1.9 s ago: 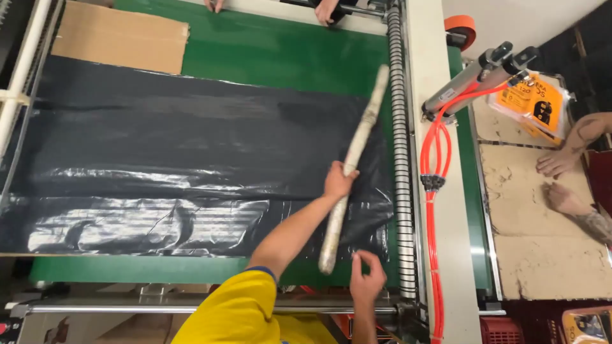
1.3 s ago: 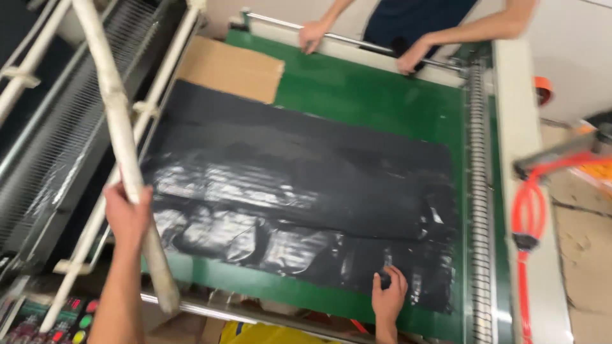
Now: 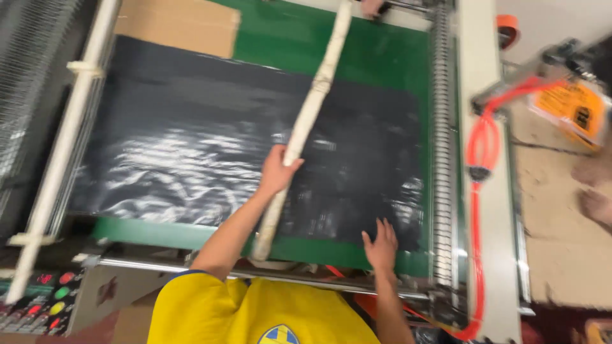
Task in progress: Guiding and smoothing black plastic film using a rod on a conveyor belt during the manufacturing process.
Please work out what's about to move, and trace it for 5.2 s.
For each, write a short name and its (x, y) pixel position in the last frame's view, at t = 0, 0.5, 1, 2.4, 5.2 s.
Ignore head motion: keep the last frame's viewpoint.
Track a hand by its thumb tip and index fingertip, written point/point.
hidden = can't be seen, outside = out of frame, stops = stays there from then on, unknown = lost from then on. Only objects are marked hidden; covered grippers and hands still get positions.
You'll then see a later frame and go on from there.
long white wrapped rod: (304, 124) (78, 138) (284, 129) (147, 127) (51, 124)
black plastic film sheet: (253, 153) (580, 176) stops
left hand: (301, 160)/(288, 150) (101, 171)/(79, 167) (286, 178)/(267, 162) (169, 157)/(161, 154) (96, 162)/(74, 162)
right hand: (365, 233)/(378, 219) (320, 223)/(322, 216) (315, 217)/(321, 199) (215, 200)/(204, 183) (422, 135)/(390, 137)

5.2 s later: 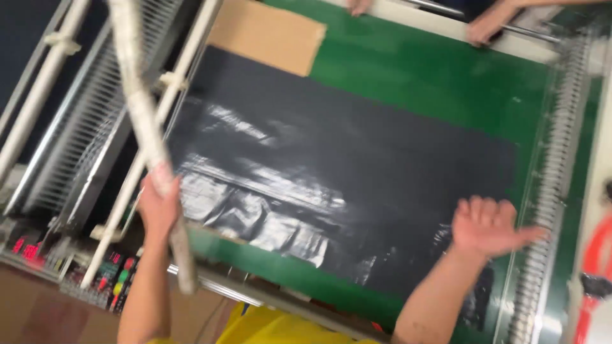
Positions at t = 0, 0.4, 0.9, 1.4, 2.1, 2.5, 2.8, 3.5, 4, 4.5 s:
long white wrapped rod: (149, 139) (206, 130) (459, 201) (301, 138) (218, 124) (435, 207) (457, 225) (153, 137) (374, 176) (418, 209)
black plastic film sheet: hidden (242, 157) (309, 171) (316, 183) (388, 217) hidden hidden hidden hidden hidden
black plastic film sheet: hidden hidden hidden hidden (242, 156) (295, 169) (308, 180) (327, 193) hidden hidden
black plastic film sheet: hidden hidden hidden hidden hidden hidden hidden hidden (279, 164) (315, 180)
left hand: (179, 179)/(161, 173) (223, 149)/(207, 152) (464, 220)/(448, 214) (309, 169)/(297, 165) (232, 147)/(219, 145) (429, 216)/(407, 207) (463, 241)/(446, 233) (173, 159)/(154, 156) (376, 195)/(359, 190) (421, 224)/(407, 220)
right hand: (531, 221)/(490, 218) (366, 291)/(367, 305) (401, 335)/outside (407, 275)/(428, 266) (333, 265)/(340, 255) (390, 321)/(393, 313) (417, 327)/(419, 320) (307, 248)/(310, 238) (377, 292)/(376, 288) (412, 309)/(412, 306)

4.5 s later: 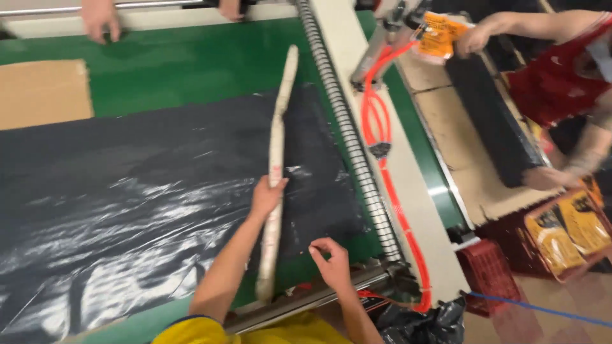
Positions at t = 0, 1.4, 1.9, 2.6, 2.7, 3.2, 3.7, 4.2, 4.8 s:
long white wrapped rod: (275, 170) (312, 160) (144, 201) (8, 237) (102, 210) (326, 170) (104, 218) outside (317, 169)
black plastic film sheet: hidden (158, 209) (174, 206) (240, 189) (240, 189) hidden hidden hidden hidden
black plastic film sheet: hidden hidden hidden outside outside (176, 223) (74, 279) (74, 279) hidden
black plastic film sheet: hidden hidden hidden hidden hidden hidden hidden outside (153, 218)
left hand: (284, 180)/(275, 185) (321, 174)/(309, 177) (160, 210)/(152, 214) (46, 243)/(29, 255) (113, 213)/(97, 221) (336, 184)/(327, 188) (126, 238)/(118, 240) outside (325, 176)/(314, 178)
right hand: (311, 248)/(311, 247) (300, 265)/(299, 264) (300, 239)/(316, 215) (239, 264)/(241, 250) (255, 269)/(255, 257) (314, 280)/(313, 275) (268, 258)/(269, 256) (200, 295)/(199, 293) (320, 274)/(320, 270)

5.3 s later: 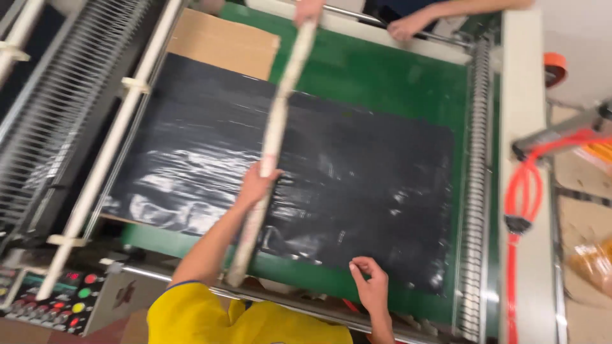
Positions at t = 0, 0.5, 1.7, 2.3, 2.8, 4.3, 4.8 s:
long white wrapped rod: (271, 153) (126, 143) (240, 145) (193, 160) (401, 206) hidden hidden
black plastic film sheet: hidden hidden hidden (198, 153) (273, 172) hidden hidden
left hand: (281, 172)/(270, 171) (145, 161)/(129, 164) (248, 174)/(240, 171) (205, 169)/(192, 168) (406, 220)/(399, 217) unknown
right hand: (353, 265)/(352, 263) (273, 256)/(272, 253) (333, 267)/(332, 264) (301, 279)/(300, 274) (373, 305)/(373, 301) (342, 295)/(344, 284) (381, 312)/(380, 303)

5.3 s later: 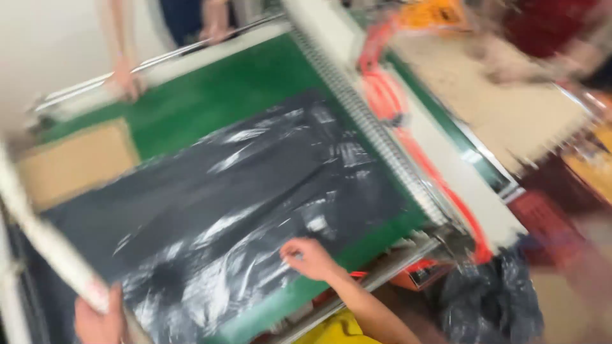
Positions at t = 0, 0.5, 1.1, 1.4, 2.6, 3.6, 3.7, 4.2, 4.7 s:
long white wrapped rod: (69, 268) (153, 236) (249, 192) (130, 269) (84, 276) (209, 193) (165, 232) outside outside
black plastic film sheet: hidden hidden hidden hidden (111, 280) (211, 225) (212, 226) (217, 231) (217, 231)
left hand: (118, 287)/(100, 297) (182, 247)/(166, 256) (273, 218)/(258, 218) (186, 283)/(175, 288) (112, 281)/(93, 297) (233, 207)/(219, 210) (194, 244)/(180, 250) outside outside
right hand: (286, 257)/(281, 255) (317, 256)/(312, 251) (333, 249)/(328, 245) (301, 263)/(295, 261) (319, 266)/(315, 262) (358, 229)/(361, 209) (363, 224)/(368, 207) (290, 261)/(288, 256) (292, 277)/(289, 269)

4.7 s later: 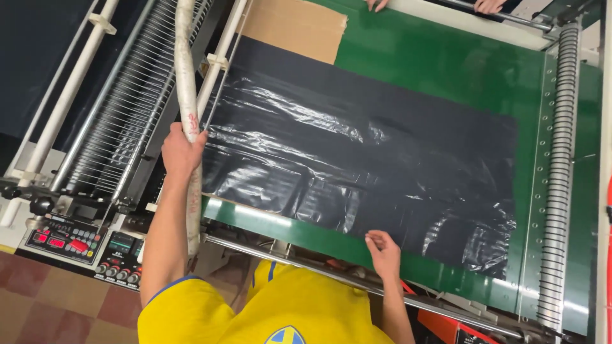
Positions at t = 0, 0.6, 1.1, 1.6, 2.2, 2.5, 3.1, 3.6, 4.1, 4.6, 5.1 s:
long white wrapped rod: (189, 115) (269, 113) (486, 185) (372, 141) (274, 116) (434, 157) (388, 142) (224, 122) (329, 121) (492, 202) (320, 134)
black plastic film sheet: hidden (282, 134) (342, 149) (355, 150) (429, 173) hidden hidden hidden hidden hidden hidden
black plastic film sheet: hidden hidden hidden hidden (277, 130) (309, 134) (339, 149) (337, 150) (460, 185) hidden hidden
black plastic film sheet: hidden hidden hidden hidden hidden hidden hidden hidden (299, 132) (340, 156) (332, 155)
left hand: (206, 134)/(186, 131) (283, 135)/(267, 133) (489, 197)/(472, 196) (378, 168)/(361, 158) (287, 139)/(270, 134) (434, 174)/(421, 167) (395, 166)/(379, 159) (246, 147)/(230, 143) (338, 143)/(322, 136) (499, 211)/(478, 203) (328, 155)/(316, 151)
right hand: (367, 239)/(370, 232) (383, 237)/(385, 228) (452, 289)/(451, 284) (445, 260)/(459, 249) (385, 231)/(388, 222) (429, 266)/(429, 261) (440, 248)/(456, 238) (445, 258)/(456, 242) (460, 271)/(463, 265) (444, 289)/(444, 287) (464, 241)/(480, 244)

